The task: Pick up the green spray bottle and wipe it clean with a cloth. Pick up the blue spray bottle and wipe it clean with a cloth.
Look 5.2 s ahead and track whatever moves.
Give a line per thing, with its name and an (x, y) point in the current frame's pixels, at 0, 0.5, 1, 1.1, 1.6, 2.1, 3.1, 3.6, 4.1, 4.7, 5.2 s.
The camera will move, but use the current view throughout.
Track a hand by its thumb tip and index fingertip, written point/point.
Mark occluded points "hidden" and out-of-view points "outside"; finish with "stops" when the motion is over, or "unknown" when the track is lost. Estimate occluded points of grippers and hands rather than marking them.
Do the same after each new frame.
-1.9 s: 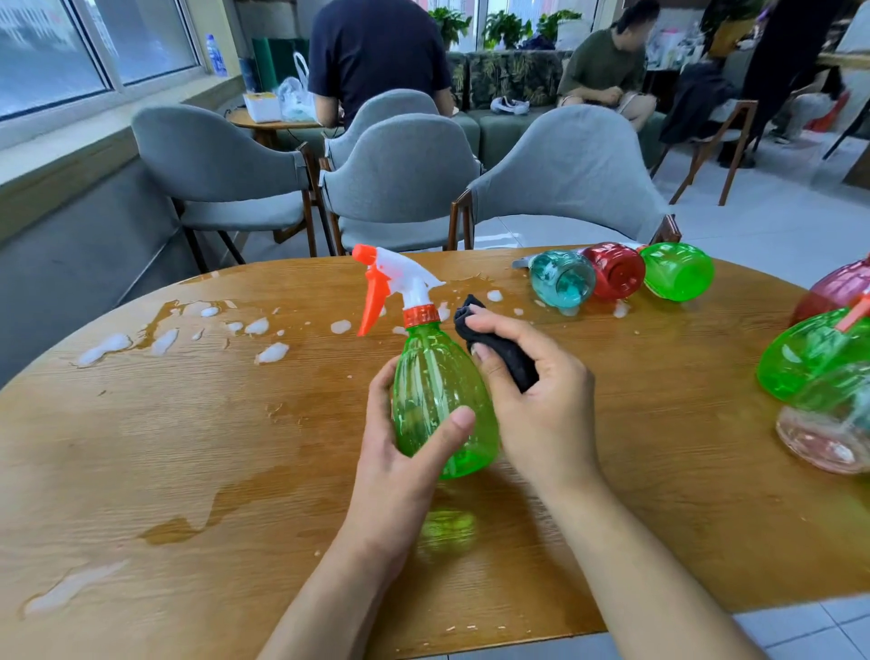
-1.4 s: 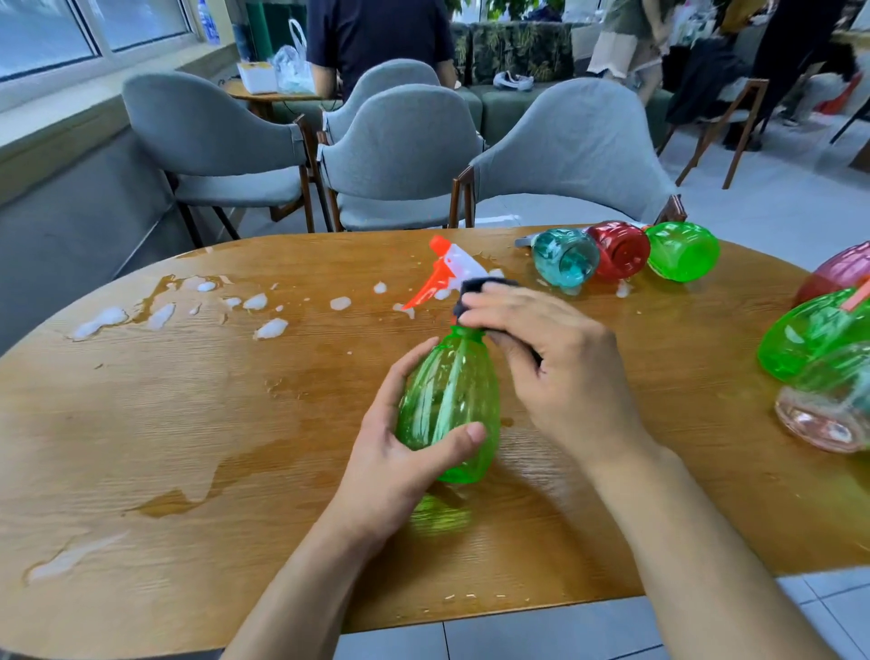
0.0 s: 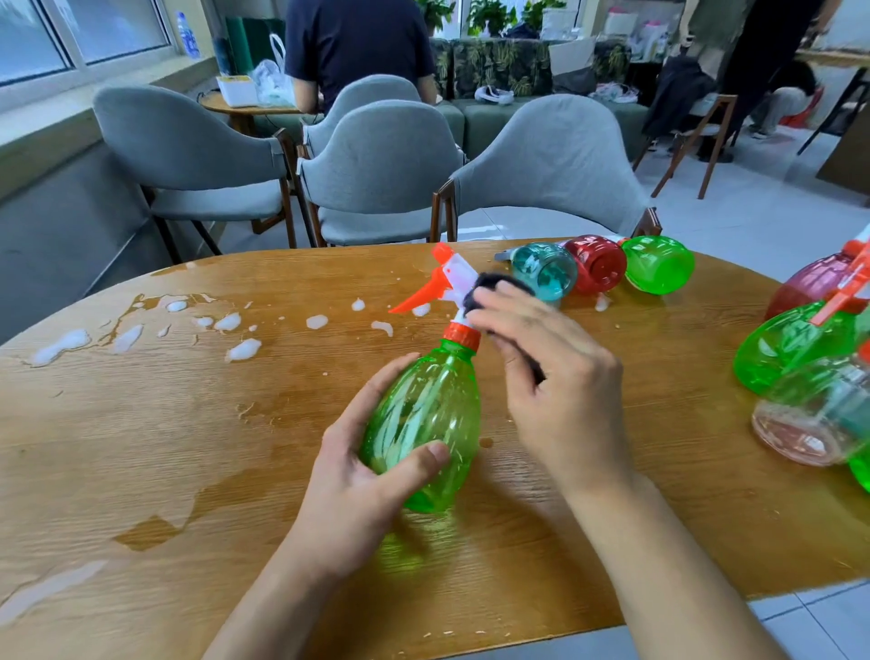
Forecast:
green spray bottle with white and orange trigger: (430, 401) (435, 384) (605, 346) (587, 317) (500, 262) (479, 230) stops
blue-teal spray bottle with gray trigger head: (542, 269) (542, 269) (542, 269) (542, 269) (542, 269) (542, 269) (545, 266) (586, 209) (572, 236) (413, 363) (421, 364)
dark gray cloth: (498, 290) (525, 341) (744, 441) (756, 457) (674, 366) (696, 343) (721, 346) (702, 341) (579, 354) (499, 385) (488, 377)
left hand: (443, 453)/(424, 362) (434, 431)/(406, 346) (599, 384)/(529, 332) (602, 353)/(521, 304) (505, 297)/(460, 251) (496, 293)/(439, 262) (565, 294)/(544, 234) (608, 246)/(592, 172) (598, 252)/(531, 232) (410, 358)/(404, 342) (427, 367)/(396, 325)
right hand: (506, 336)/(479, 310) (525, 351)/(500, 320) (708, 442)/(715, 406) (719, 454)/(726, 421) (649, 373)/(654, 342) (671, 344)/(682, 314) (690, 346)/(711, 315) (676, 333)/(695, 306) (563, 342)/(571, 306) (483, 384)/(474, 351) (499, 350)/(481, 322)

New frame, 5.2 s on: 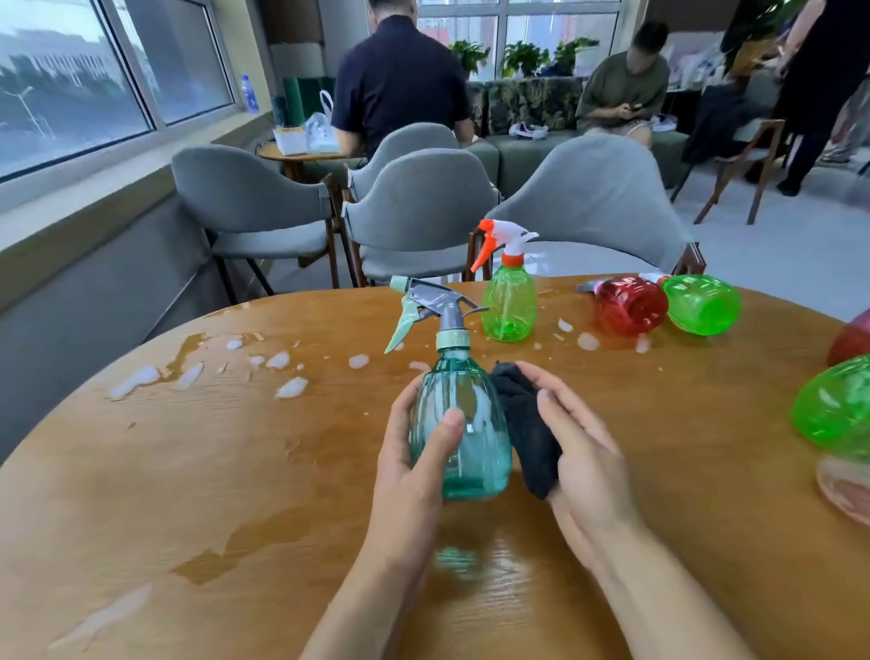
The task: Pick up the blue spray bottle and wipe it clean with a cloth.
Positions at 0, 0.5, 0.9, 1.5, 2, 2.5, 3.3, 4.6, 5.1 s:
blue-teal spray bottle with gray trigger head: (459, 414) (478, 441) (460, 433) (462, 443) (439, 431) (420, 419) (450, 427) (492, 451) (449, 434)
dark gray cloth: (525, 426) (556, 388) (561, 401) (513, 415) (489, 446) (464, 520) (533, 445) (553, 437) (502, 483)
left hand: (466, 420)/(435, 374) (473, 431)/(461, 382) (455, 441)/(441, 383) (446, 434)/(453, 393) (417, 411)/(422, 384) (391, 394)/(398, 374) (427, 416)/(432, 377) (473, 436)/(488, 392) (436, 417)/(437, 390)
right hand: (536, 399)/(518, 370) (559, 382)/(536, 356) (585, 408)/(537, 400) (517, 411)/(488, 395) (503, 445)/(471, 431) (481, 505)/(439, 510) (505, 425)/(519, 425) (528, 410)/(514, 380) (472, 468)/(460, 444)

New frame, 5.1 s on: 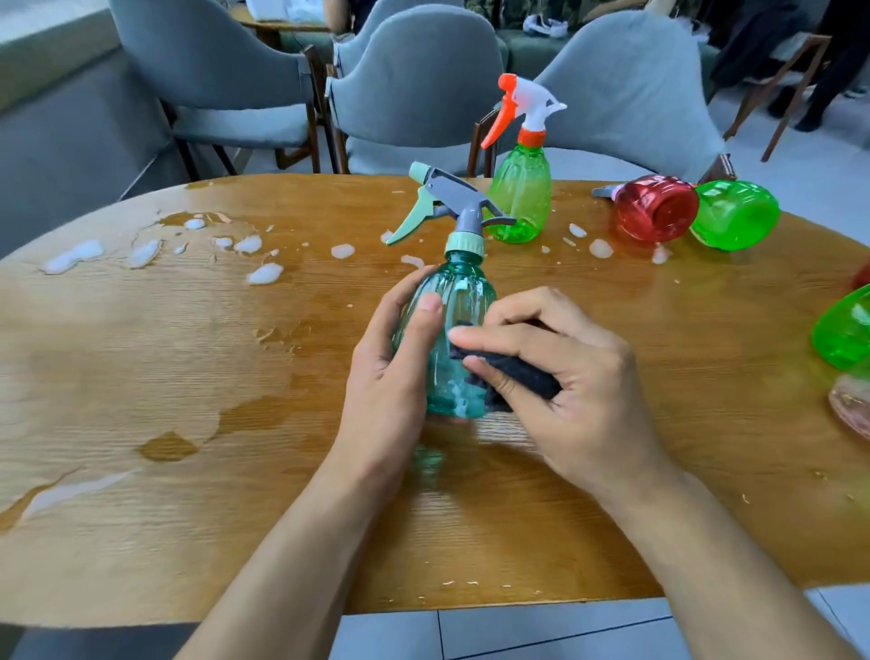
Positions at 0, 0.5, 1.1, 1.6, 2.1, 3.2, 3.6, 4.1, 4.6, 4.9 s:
blue-teal spray bottle with gray trigger head: (451, 320) (417, 305) (476, 326) (439, 306) (462, 326) (443, 304) (439, 299) (424, 293) (415, 288) (429, 294)
dark gray cloth: (511, 373) (487, 425) (557, 299) (496, 382) (527, 319) (521, 365) (502, 354) (488, 376) (537, 342) (560, 338)
left hand: (438, 294)/(440, 269) (384, 268)/(395, 252) (448, 298)/(461, 268) (421, 285)/(423, 250) (439, 310)/(447, 269) (411, 290)/(420, 252) (407, 280)/(414, 242) (393, 261)/(397, 233) (384, 258)/(387, 231) (395, 282)/(405, 239)
right hand: (476, 356)/(465, 327) (466, 421)/(453, 409) (536, 283)/(554, 261) (461, 383)/(459, 355) (495, 308)/(491, 280) (529, 305)/(543, 354) (518, 354)/(527, 298) (485, 365)/(505, 331) (556, 294)/(573, 283) (632, 257)/(575, 263)

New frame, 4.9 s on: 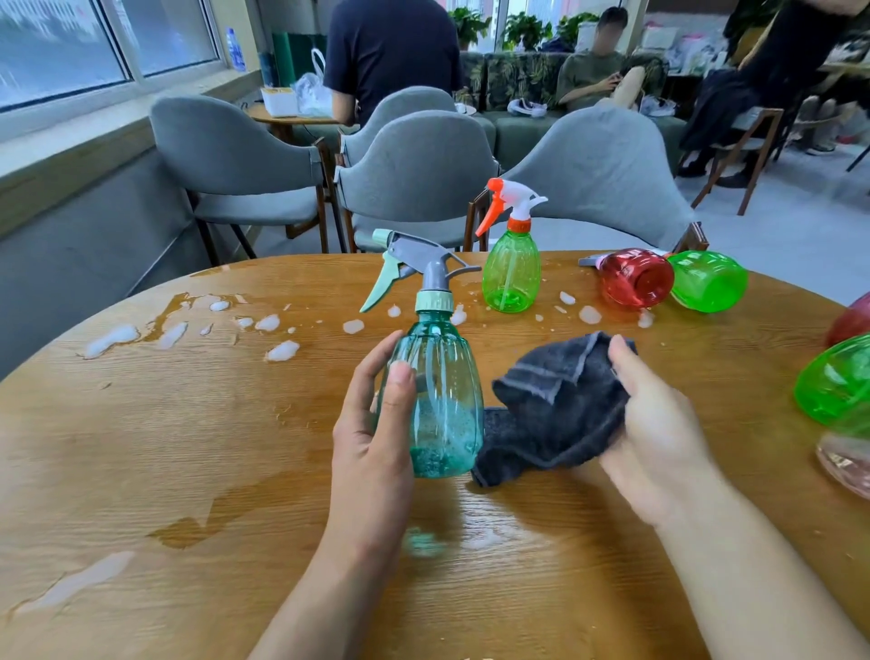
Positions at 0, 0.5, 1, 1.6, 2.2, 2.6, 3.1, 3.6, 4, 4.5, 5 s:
blue-teal spray bottle with gray trigger head: (435, 380) (423, 371) (437, 378) (422, 374) (416, 370) (425, 365) (480, 382) (477, 378) (450, 366) (443, 368) (465, 366)
dark gray cloth: (555, 408) (544, 369) (528, 439) (496, 461) (462, 482) (456, 478) (575, 360) (520, 364) (556, 385) (465, 441) (571, 386)
left hand: (406, 372)/(413, 332) (394, 350)/(396, 323) (407, 370)/(414, 330) (391, 356)/(397, 325) (384, 360)/(394, 324) (394, 356)/(402, 320) (450, 357)/(452, 325) (470, 364)/(460, 320) (432, 354)/(421, 308) (412, 352)/(432, 333) (418, 348)/(448, 324)
right hand: (611, 335)/(563, 341) (613, 331)/(542, 310) (548, 384)/(531, 390) (519, 421)/(543, 432) (461, 444)/(455, 413) (424, 471)/(451, 461) (578, 349)/(565, 312) (525, 389)/(511, 349) (558, 386)/(537, 353) (458, 454)/(432, 421) (571, 375)/(560, 347)

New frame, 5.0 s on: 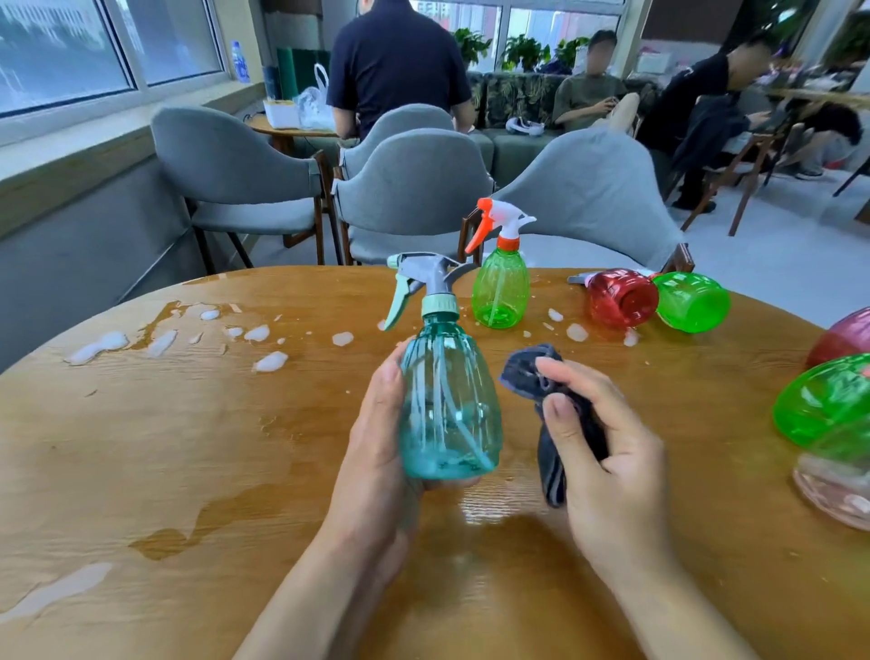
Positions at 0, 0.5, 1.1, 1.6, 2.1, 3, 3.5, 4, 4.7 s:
blue-teal spray bottle with gray trigger head: (446, 384) (474, 403) (406, 379) (421, 385) (464, 411) (483, 412) (470, 423) (403, 393) (418, 393)
dark gray cloth: (548, 406) (536, 376) (469, 425) (461, 424) (494, 365) (548, 374) (547, 410) (474, 504) (503, 510)
left hand: (399, 365)/(431, 342) (473, 406)/(457, 346) (382, 365)/(383, 322) (404, 378)/(405, 336) (453, 414)/(452, 356) (457, 408)/(457, 352) (448, 415)/(458, 365) (372, 366)/(385, 347) (448, 419)/(410, 361)
right hand: (548, 395)/(537, 367) (534, 367)/(514, 328) (482, 450)/(453, 417) (448, 446)/(425, 411) (490, 384)/(467, 357) (551, 390)/(533, 379) (517, 398)/(518, 363) (439, 494)/(420, 490) (462, 488)/(446, 496)

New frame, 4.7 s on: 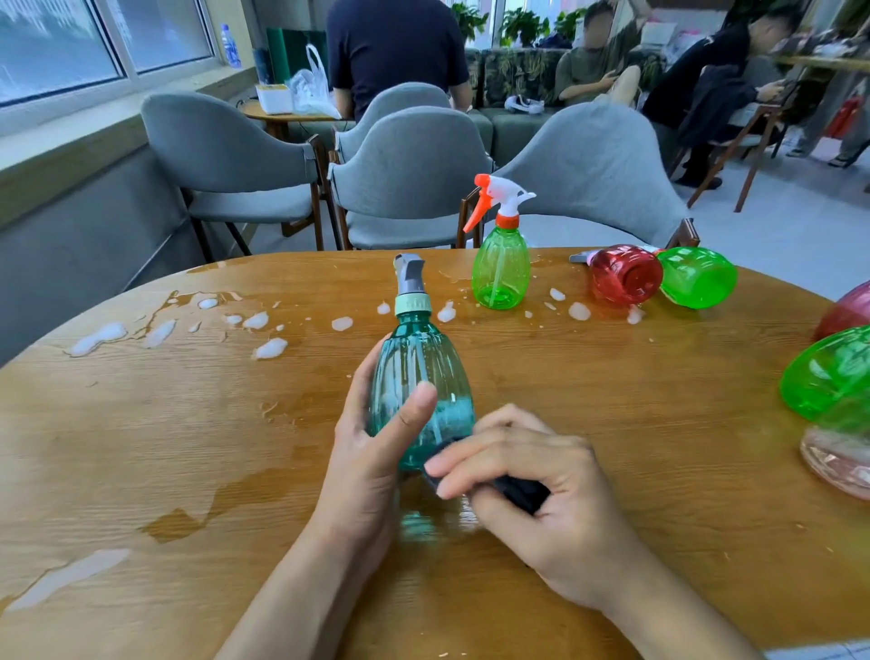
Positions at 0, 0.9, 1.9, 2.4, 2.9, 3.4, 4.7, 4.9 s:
blue-teal spray bottle with gray trigger head: (417, 373) (439, 399) (414, 374) (408, 375) (439, 401) (420, 387) (430, 388) (444, 401)
dark gray cloth: (506, 487) (458, 377) (409, 444) (506, 429) (500, 407) (535, 414) (528, 412) (508, 427)
left hand: (447, 398)/(409, 343) (426, 388)/(416, 335) (391, 374)/(396, 324) (363, 357)/(383, 314) (421, 386)/(424, 337) (385, 371)/(397, 326) (418, 381)/(403, 324) (441, 396)/(433, 341)
right hand: (463, 467)/(448, 475) (466, 384)/(442, 364) (424, 447)/(402, 443) (486, 398)/(465, 392) (467, 382)/(442, 366) (502, 384)/(478, 370) (502, 375)/(479, 355) (475, 385)/(450, 356)

